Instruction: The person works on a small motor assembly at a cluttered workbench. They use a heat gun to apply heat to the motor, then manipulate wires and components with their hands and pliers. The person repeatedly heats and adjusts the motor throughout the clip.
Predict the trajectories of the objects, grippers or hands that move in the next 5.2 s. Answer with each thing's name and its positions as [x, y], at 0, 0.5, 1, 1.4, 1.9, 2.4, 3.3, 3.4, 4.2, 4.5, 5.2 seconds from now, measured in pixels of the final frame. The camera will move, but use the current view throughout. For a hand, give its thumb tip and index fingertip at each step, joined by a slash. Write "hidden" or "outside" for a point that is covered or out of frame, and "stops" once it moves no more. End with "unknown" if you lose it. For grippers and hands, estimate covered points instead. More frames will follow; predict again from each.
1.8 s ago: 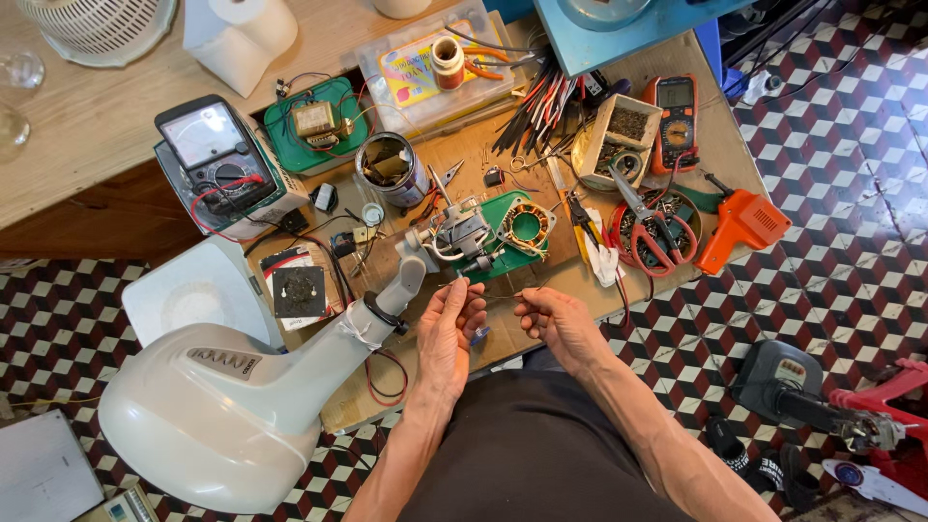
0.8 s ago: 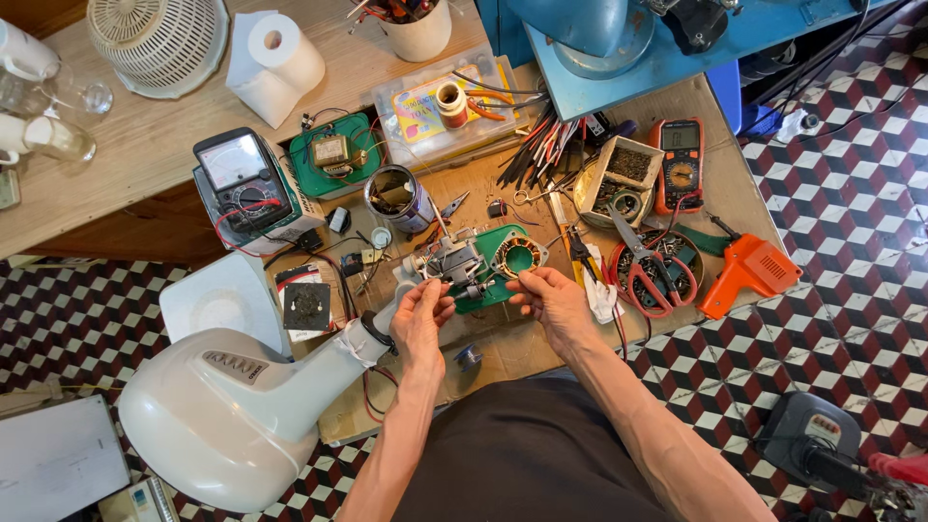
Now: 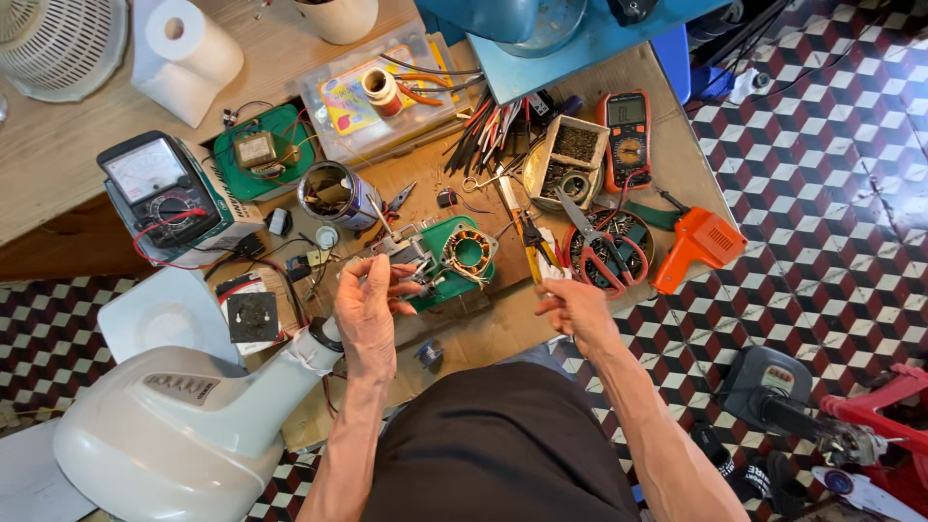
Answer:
short thin wire: [460, 278] [463, 293] [467, 311] [469, 318] [385, 288] [348, 273] [372, 260] [381, 259] [371, 246] [359, 260] [343, 280]
left hand: [380, 263]/[385, 264] [435, 270]/[441, 263] [442, 283]/[445, 271] [428, 281]/[430, 266] [341, 304]/[350, 301] [321, 282]/[329, 280] [351, 260]/[351, 254] [365, 264]/[361, 261] [353, 250]/[354, 255] [346, 255]/[347, 260] [335, 276]/[339, 282]
right hand: [549, 287]/[543, 294] [605, 279]/[627, 260] [575, 264]/[586, 242] [511, 256]/[526, 232] [422, 266]/[420, 266] [372, 272]/[371, 272] [392, 265]/[392, 265] [393, 265]/[394, 263] [386, 247]/[387, 246] [370, 266]/[370, 262] [359, 307]/[355, 294]

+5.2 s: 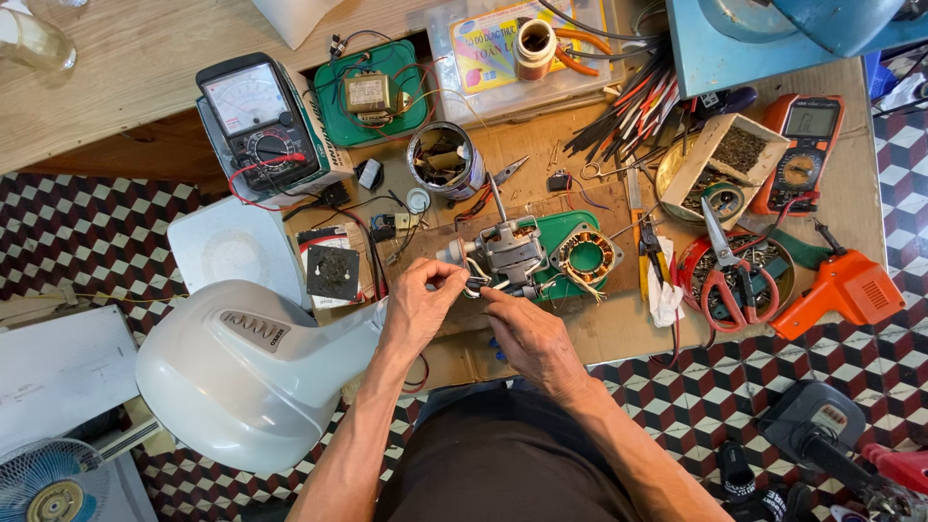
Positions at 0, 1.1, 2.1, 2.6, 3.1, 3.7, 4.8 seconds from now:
short thin wire: [474, 284] [480, 286] [496, 271] [494, 268] [495, 268] [492, 266] hidden
left hand: [464, 276]/[461, 280] [472, 287]/[469, 277] [477, 287]/[478, 276] [475, 279]/[484, 263] [490, 276]/[487, 264] stops
right hand: [493, 321]/[493, 308] [496, 304]/[494, 287] [516, 270]/[509, 275] [506, 278]/[504, 273] [508, 277]/[503, 268] [497, 277]/[499, 268] [501, 279]/[500, 267]

